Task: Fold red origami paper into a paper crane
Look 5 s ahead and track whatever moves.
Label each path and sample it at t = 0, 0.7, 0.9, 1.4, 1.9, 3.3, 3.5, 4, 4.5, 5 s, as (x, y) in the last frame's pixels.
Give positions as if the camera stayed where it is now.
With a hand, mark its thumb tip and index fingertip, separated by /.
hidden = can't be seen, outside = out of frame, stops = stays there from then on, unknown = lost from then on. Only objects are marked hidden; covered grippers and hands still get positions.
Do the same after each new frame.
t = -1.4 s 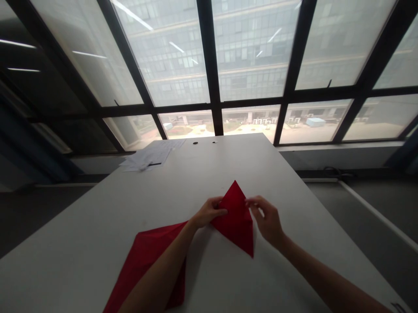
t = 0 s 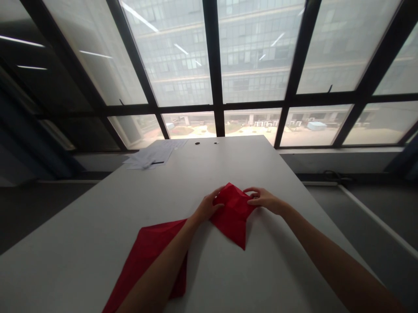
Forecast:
left hand: (224, 204)/(224, 186) (238, 220)/(240, 202) (239, 217)/(241, 203) (239, 217)/(232, 197) (237, 214)/(232, 196) (207, 188)/(214, 187) (205, 187)/(211, 183) (218, 191)/(229, 193) stops
right hand: (248, 202)/(243, 193) (248, 195)/(248, 188) (249, 201)/(247, 188) (243, 186)/(240, 187) (246, 184)/(240, 184) (256, 199)/(246, 201) (255, 200)/(244, 203) (241, 193)/(232, 202) (236, 216)/(225, 239) (249, 180)/(239, 183)

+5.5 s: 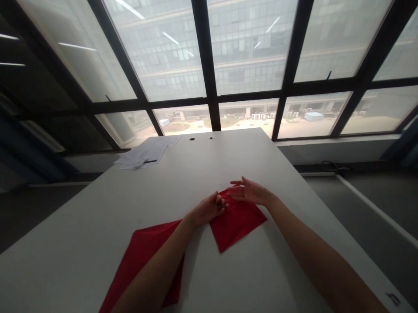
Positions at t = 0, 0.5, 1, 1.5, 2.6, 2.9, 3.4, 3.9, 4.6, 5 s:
red origami paper sheet: (235, 217) (233, 216) (234, 216) (230, 203) (224, 189) (221, 188) stops
left hand: (219, 193)/(218, 202) (193, 186)/(191, 185) (197, 171)/(199, 170) (211, 183)/(211, 180) (215, 191)/(218, 185) (211, 188)/(212, 189) (211, 186)/(211, 187) (213, 188)/(214, 190) (203, 181)/(206, 180) (213, 190)/(214, 180)
right hand: (243, 177)/(233, 181) (259, 172)/(249, 172) (252, 174)/(242, 177) (247, 178)/(238, 181) (231, 181)/(226, 181) (229, 185)/(226, 184) (231, 180)/(230, 181) (235, 178)/(232, 178) (230, 185)/(224, 184) (230, 184)/(225, 180)

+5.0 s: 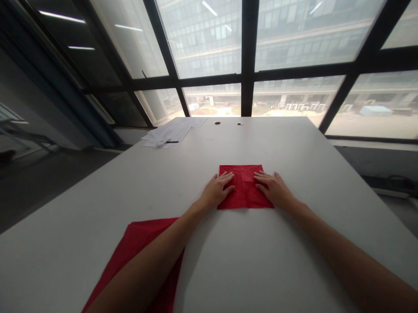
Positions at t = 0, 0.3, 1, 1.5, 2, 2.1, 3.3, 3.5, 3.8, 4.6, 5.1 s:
red origami paper sheet: (243, 185) (243, 184) (243, 189) (244, 188) (244, 187) (244, 187) (245, 193) (241, 175) (239, 172) (240, 174) (239, 183)
left hand: (234, 187)/(237, 175) (234, 187)/(237, 176) (238, 194)/(236, 175) (234, 190)/(237, 178) (231, 187)/(236, 184) (231, 186)/(236, 184) (237, 190)/(237, 191) (229, 177)/(229, 178) (227, 175)/(228, 175) (226, 174)/(226, 174) (232, 180)/(232, 176)
right hand: (258, 184)/(250, 178) (258, 184)/(251, 179) (255, 187)/(251, 185) (257, 185)/(254, 183) (258, 182)/(255, 183) (258, 182)/(253, 183) (256, 177)/(253, 170) (265, 165)/(270, 158) (248, 176)/(245, 179) (254, 173)/(262, 158) (248, 181)/(245, 177)

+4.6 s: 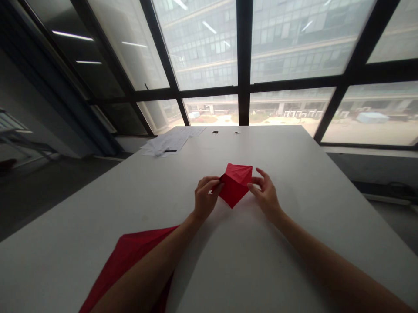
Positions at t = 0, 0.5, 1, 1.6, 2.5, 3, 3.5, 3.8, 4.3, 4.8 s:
red origami paper sheet: (236, 183) (235, 193) (238, 202) (241, 200) (246, 198) (242, 198) (244, 201) (243, 203) (242, 206) (242, 197)
left hand: (222, 184)/(221, 184) (228, 190)/(227, 186) (231, 191)/(231, 177) (232, 186)/(236, 194) (241, 208)/(244, 192) (234, 200)/(238, 195) (241, 213)/(240, 202) (232, 193)/(230, 203) (233, 207)/(238, 200) (227, 192)/(228, 181)
right hand: (249, 182)/(257, 168) (243, 191)/(241, 187) (246, 191)/(243, 179) (246, 189)/(246, 180) (261, 180)/(254, 180) (250, 194)/(245, 192) (251, 189)/(247, 189) (249, 187)/(243, 192) (248, 190)/(244, 198) (249, 192)/(247, 179)

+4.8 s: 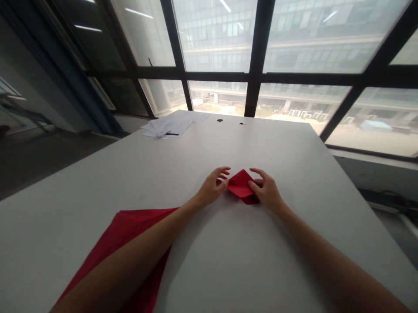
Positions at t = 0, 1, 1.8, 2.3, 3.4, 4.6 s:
left hand: (228, 180)/(230, 170) (234, 187)/(240, 182) (235, 187)/(230, 172) (236, 192)/(241, 182) (236, 191)/(236, 178) (234, 188)/(233, 178)
right hand: (250, 182)/(249, 170) (242, 190)/(238, 189) (243, 190)/(245, 176) (255, 184)/(249, 171) (246, 183)/(244, 196) (254, 171)/(244, 178)

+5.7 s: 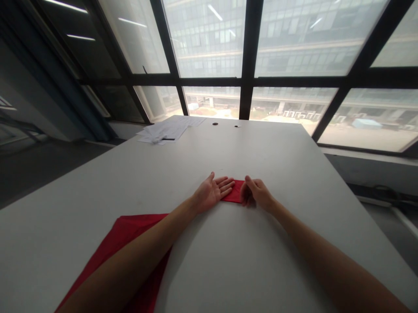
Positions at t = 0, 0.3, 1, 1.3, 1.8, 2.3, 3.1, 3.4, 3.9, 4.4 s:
red origami paper sheet: (234, 191) (233, 191) (235, 189) (235, 190) (236, 191) (239, 192) (242, 223) (240, 218) (241, 219) (237, 213)
left hand: (216, 172)/(231, 177) (216, 172)/(222, 167) (232, 191)/(236, 186) (231, 190)/(239, 186) (232, 194)/(239, 190) (234, 198)/(241, 191) (230, 231)/(245, 218) (235, 228)/(242, 212) (228, 228)/(246, 217) (238, 233)/(239, 211)
right hand: (247, 174)/(242, 195) (244, 189)/(236, 190) (239, 189)/(234, 190) (239, 188)/(236, 193) (246, 187)/(238, 188) (255, 179)/(248, 176) (259, 178)/(253, 176) (259, 178)/(254, 177) (256, 192)/(249, 189) (253, 206)/(242, 205)

